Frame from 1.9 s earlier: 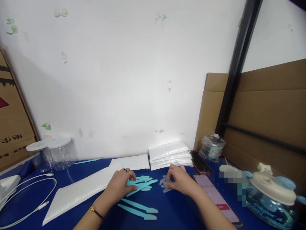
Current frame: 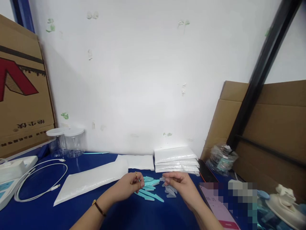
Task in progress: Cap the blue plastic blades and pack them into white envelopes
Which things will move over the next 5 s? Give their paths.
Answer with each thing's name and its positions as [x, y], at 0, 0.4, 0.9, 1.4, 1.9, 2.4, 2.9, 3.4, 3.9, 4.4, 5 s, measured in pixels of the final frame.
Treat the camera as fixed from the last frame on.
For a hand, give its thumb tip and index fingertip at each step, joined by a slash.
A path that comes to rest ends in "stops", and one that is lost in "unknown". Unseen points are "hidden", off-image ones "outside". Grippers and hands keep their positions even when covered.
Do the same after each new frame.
blue plastic blade: [148, 183] [147, 184] [148, 185] [148, 184] [148, 195] [141, 222] stops
blue plastic blade: hidden hidden hidden hidden hidden hidden [148, 193] [144, 198] [145, 207] [140, 208] [140, 208]
clear blade cap: [162, 179] [163, 181] [163, 181] [163, 182] [157, 196] outside stops
clear blade cap: hidden hidden hidden hidden hidden [173, 189] [163, 191] [157, 200] [155, 210] stops
left hand: [146, 184]/[141, 187] [145, 184]/[141, 187] [146, 184]/[142, 187] [145, 184]/[141, 186] [147, 195]/[144, 197] [139, 200]/[142, 193] [135, 193]/[135, 198] [137, 193]/[136, 200] [143, 204]/[143, 208] [139, 191]/[139, 192] [137, 193]/[136, 194]
right hand: [166, 179]/[164, 175] [166, 175]/[165, 180] [165, 175]/[165, 182] [164, 176]/[166, 183] [158, 192]/[159, 198] [177, 194]/[173, 195] [169, 195]/[166, 197] [162, 202]/[160, 204] [158, 209]/[157, 212] [173, 193]/[171, 193] [170, 194]/[169, 198]

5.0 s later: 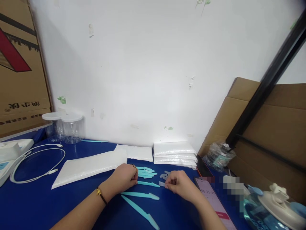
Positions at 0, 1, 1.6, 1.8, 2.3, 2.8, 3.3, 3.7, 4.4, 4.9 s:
blue plastic blade: [143, 183] [145, 193] stops
blue plastic blade: hidden hidden [141, 177] [145, 182] [146, 187] stops
blue plastic blade: hidden hidden hidden hidden hidden [143, 174] [143, 174] [147, 171] [148, 175] [144, 185]
clear blade cap: [162, 184] [159, 195] stops
clear blade cap: hidden [162, 184] [161, 183] [160, 183] [156, 188] [158, 186] stops
clear blade cap: hidden hidden hidden hidden hidden [167, 173] [165, 170] [164, 171] [158, 175] [155, 185]
left hand: [135, 181]/[135, 183] [136, 174]/[135, 176] [135, 176]/[138, 179] [139, 179]/[140, 182] [142, 185]/[145, 184] [137, 173]/[136, 175] [140, 166]/[138, 171] [143, 169]/[139, 175] [144, 172]/[140, 179] [144, 179]/[142, 182]
right hand: [168, 185]/[167, 188] [168, 185]/[165, 187] [167, 184]/[164, 186] [165, 185]/[163, 187] [160, 188]/[158, 190] [170, 181]/[168, 182] [168, 172]/[168, 176] [167, 171]/[167, 169] [162, 176]/[161, 174] [167, 173]/[164, 173]

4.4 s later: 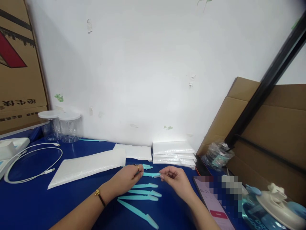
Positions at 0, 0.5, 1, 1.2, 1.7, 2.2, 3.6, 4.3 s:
blue plastic blade: [146, 174] [143, 185] [141, 184] stops
blue plastic blade: hidden hidden hidden hidden hidden [138, 169] [146, 172] [147, 181]
clear blade cap: [157, 174] [153, 185] [154, 182] [154, 182] [154, 182] [154, 182] [154, 182] hidden
clear blade cap: hidden [166, 172] [160, 176] [157, 177] [154, 178] stops
clear blade cap: hidden hidden hidden hidden hidden [168, 179] [162, 171] [154, 183]
left hand: [143, 172]/[139, 179] [143, 179]/[141, 182] [139, 174]/[137, 178] [139, 176]/[138, 179] [139, 176]/[140, 178] [134, 169]/[133, 171] [143, 170]/[140, 176] [146, 181]/[142, 186]
right hand: [161, 176]/[160, 174] [165, 173]/[163, 172] [163, 176]/[161, 177] [159, 177]/[158, 178] [158, 178]/[155, 180] [171, 179]/[169, 179] [166, 173]/[164, 171] [173, 169]/[171, 168]

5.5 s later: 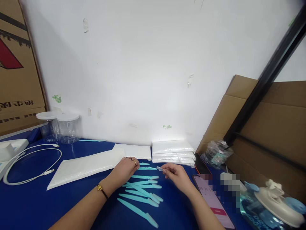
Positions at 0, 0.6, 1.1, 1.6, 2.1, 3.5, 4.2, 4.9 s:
white padded envelope: [87, 166] [87, 166] [87, 166] [87, 166] [87, 166] [87, 166] [87, 166] [79, 170]
blue plastic blade: [143, 169] [146, 172] [144, 177] [144, 177] [144, 177] hidden hidden hidden
clear blade cap: [160, 169] [156, 173] [155, 176] [155, 176] [155, 176] hidden hidden hidden
clear blade cap: hidden hidden [165, 169] [163, 169] [157, 170] hidden hidden hidden
bunch of capped blue blades: hidden hidden hidden hidden hidden [150, 212] [143, 222] [170, 183]
left hand: [137, 166]/[137, 171] [141, 169]/[139, 175] [135, 166]/[136, 166] [140, 165]/[140, 168] [141, 168]/[141, 171] [147, 218]/[148, 207] [160, 209]/[153, 208] [117, 196]/[115, 158]
right hand: [164, 170]/[161, 170] [159, 174]/[157, 174] [169, 171]/[165, 169] [163, 171]/[164, 169] [160, 172]/[159, 170] [158, 226]/[151, 209] [134, 202]/[125, 185] [163, 171]/[162, 171]

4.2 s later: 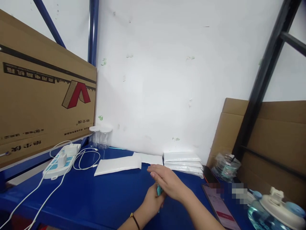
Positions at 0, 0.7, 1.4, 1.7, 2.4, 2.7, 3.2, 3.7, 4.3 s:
white padded envelope: [118, 165] [113, 165] [141, 166] [152, 175] [153, 182] [152, 181] [151, 181] [157, 163] [183, 152]
bunch of capped blue blades: [159, 190] [176, 171] [182, 137] [171, 133] [164, 152] hidden hidden hidden hidden
left hand: [170, 189]/[165, 191] [141, 181]/[138, 157] [146, 151]/[153, 150] [153, 162]/[166, 159] [153, 167]/[168, 166] [149, 166]/[168, 166] [149, 165]/[152, 165] [150, 162]/[154, 165] [140, 158]/[140, 158]
right hand: [154, 171]/[148, 165] [171, 162]/[171, 165] [180, 128]/[175, 135] [169, 121]/[164, 129] [155, 148]/[156, 144] [156, 145]/[155, 143] [161, 150]/[158, 148] [178, 144]/[177, 149] [169, 154]/[168, 149]

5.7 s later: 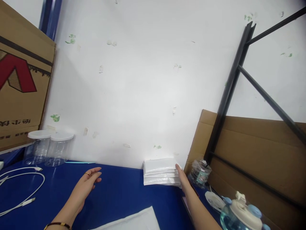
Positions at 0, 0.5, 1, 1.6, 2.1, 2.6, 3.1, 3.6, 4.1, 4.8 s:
white padded envelope: [160, 164] [145, 162] [124, 161] [126, 157] stops
white padded envelope: [131, 222] [131, 222] [131, 222] [138, 228] [142, 200] [158, 183] [141, 194] [135, 187] [133, 171] [128, 155]
stack of white envelopes: [162, 173] [144, 171] [121, 170] [130, 166] stops
bunch of blue plastic blades: hidden hidden hidden hidden hidden hidden [165, 197] [155, 204] [143, 205] [138, 203]
left hand: [102, 172]/[101, 169] [100, 172]/[99, 169] [97, 173]/[97, 171] outside/[142, 204] unknown
right hand: [177, 164]/[176, 167] [160, 163]/[159, 165] unknown

